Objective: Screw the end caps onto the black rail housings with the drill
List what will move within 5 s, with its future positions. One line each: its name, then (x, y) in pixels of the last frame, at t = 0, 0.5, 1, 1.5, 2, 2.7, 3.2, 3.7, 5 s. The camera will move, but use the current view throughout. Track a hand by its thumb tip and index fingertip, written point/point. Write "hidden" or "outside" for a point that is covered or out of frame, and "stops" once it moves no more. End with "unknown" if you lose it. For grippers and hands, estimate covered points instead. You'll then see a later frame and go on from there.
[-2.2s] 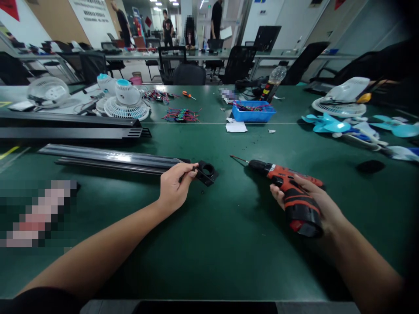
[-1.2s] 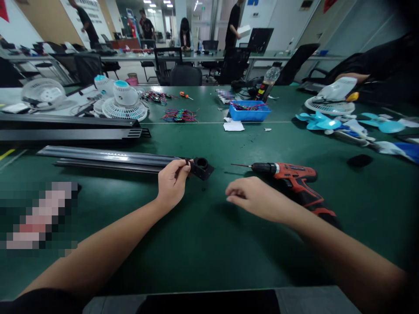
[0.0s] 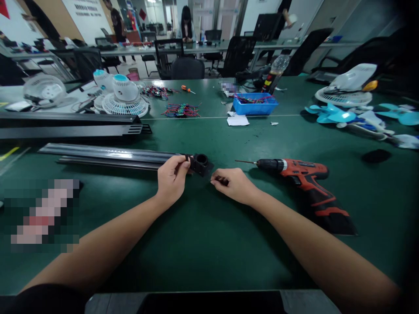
black end cap with slotted bracket: (202, 164) (205, 167) (207, 169) (208, 171) (210, 172) (210, 172) (215, 169) (217, 171) (215, 179)
small black screw: (212, 181) (219, 171) (214, 174) hidden hidden hidden hidden hidden hidden
left hand: (188, 161)/(190, 162) (192, 164)/(196, 165) (196, 167)/(198, 168) (196, 168)/(200, 169) (199, 171)/(202, 172) (199, 173)/(204, 174) (200, 176)/(209, 176) (200, 180)/(210, 178) (199, 171)/(204, 170)
right hand: (214, 182)/(212, 185) (219, 172)/(220, 172) (215, 173)/(215, 176) (213, 175)/(217, 171) (209, 179)/(218, 174) (209, 177)/(220, 172) (221, 165)/(224, 162) (221, 166)/(226, 166) (225, 170)/(223, 173)

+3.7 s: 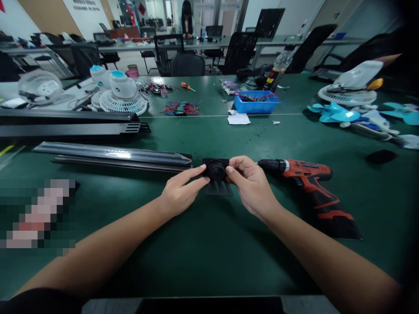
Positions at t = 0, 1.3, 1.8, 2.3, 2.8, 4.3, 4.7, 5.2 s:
black end cap with slotted bracket: (217, 173) (214, 180) (209, 181) (213, 181) (220, 179) (213, 195) (215, 189) (214, 183)
left hand: (200, 181)/(210, 180) (199, 173)/(204, 171) (194, 170)/(200, 170) (196, 173)/(201, 173) (201, 179)/(204, 184) (197, 194)/(195, 193) (194, 180)/(189, 180) (196, 163)/(192, 157)
right hand: (222, 167)/(227, 168) (226, 171)/(224, 175) (223, 177)/(218, 179) (228, 175)/(220, 178) (232, 171)/(230, 176) (216, 186)/(219, 184) (220, 180)/(221, 180) (221, 175)/(221, 178)

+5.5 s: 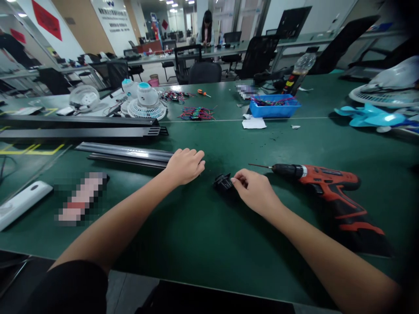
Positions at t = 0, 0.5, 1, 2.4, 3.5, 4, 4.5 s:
black end cap with slotted bracket: (224, 184) (221, 184) (221, 184) (221, 184) (219, 185) (172, 166) (144, 163)
shorter glossy rail housing: (136, 156) (105, 156) (77, 158) (62, 155) stops
left hand: (203, 161)/(198, 160) (167, 156)/(166, 157) (135, 152)/(137, 154) (204, 187)/(211, 171) (207, 179)/(207, 184) (163, 167)/(173, 170) (136, 168)/(146, 157)
right hand: (235, 177)/(235, 183) (228, 190)/(235, 190) (233, 207)/(235, 204) (229, 202)/(221, 197) (229, 205)/(222, 196) (225, 211)/(218, 201) (225, 213)/(218, 203)

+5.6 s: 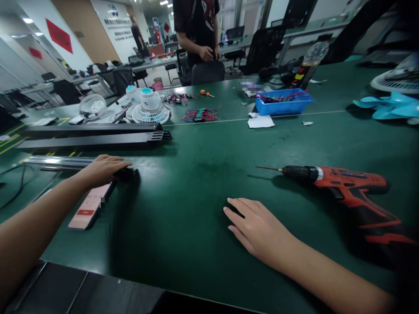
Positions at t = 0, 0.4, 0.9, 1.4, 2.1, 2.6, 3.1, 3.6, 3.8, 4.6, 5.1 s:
long black rail housing: (90, 140) (90, 140) (90, 141) (98, 141) (152, 158) (155, 163) (151, 159) (160, 153) (163, 151) (172, 154) (174, 151)
left hand: (116, 176)/(131, 165) (116, 177)/(133, 162) (158, 147)/(147, 131) (168, 152)/(157, 133) (222, 187)/(221, 160) (229, 206)/(227, 177) (190, 173)/(171, 166) (180, 160)/(189, 157) (178, 159)/(188, 157) (172, 158)/(191, 158) (172, 158)/(188, 158)
right hand: (231, 221)/(223, 211) (231, 221)/(223, 212) (231, 223)/(223, 212) (230, 223)/(223, 211) (245, 196)/(241, 184) (245, 191)/(237, 180) (248, 181)/(238, 174) (252, 176)/(240, 170) (256, 174)/(243, 171) (263, 172)/(248, 176) (260, 171)/(253, 182)

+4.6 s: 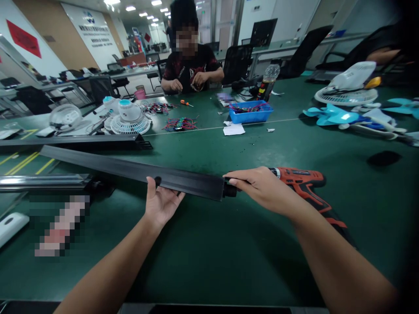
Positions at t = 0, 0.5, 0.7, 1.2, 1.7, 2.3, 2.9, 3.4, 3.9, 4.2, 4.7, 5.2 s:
orange and black cordless drill: (301, 184) (301, 184) (301, 184) (301, 184) (301, 184) (301, 184) (301, 184) (302, 184) (302, 184) (280, 176) stops
long black rail housing: (137, 173) (138, 171) (138, 171) (137, 170) (136, 170) (127, 167) stops
left hand: (149, 171)/(170, 168) (150, 170)/(167, 168) (148, 170)/(167, 166) (156, 170)/(175, 167) (167, 171)/(179, 169) (160, 169)/(171, 165) (153, 168)/(170, 166) (158, 170)/(170, 168) (161, 171)/(168, 168) (161, 171)/(169, 168) (160, 170)/(169, 168) (162, 170)/(171, 165)
right hand: (229, 177)/(219, 182) (227, 177)/(224, 187) (225, 177)/(224, 189) (223, 176)/(228, 190) (222, 172)/(228, 184) (211, 165)/(214, 177) (312, 209)/(334, 220) (296, 197)/(311, 204) (299, 185)/(301, 188) (278, 179)/(276, 178) (275, 181)/(268, 182) (281, 177)/(267, 184)

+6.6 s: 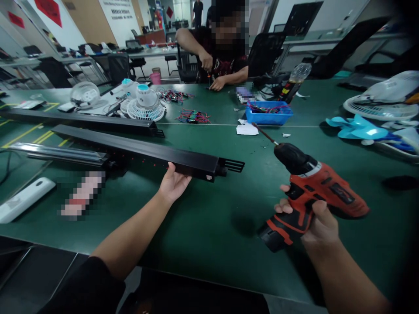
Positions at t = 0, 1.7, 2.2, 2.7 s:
orange and black cordless drill: (313, 192) hidden hidden (292, 191)

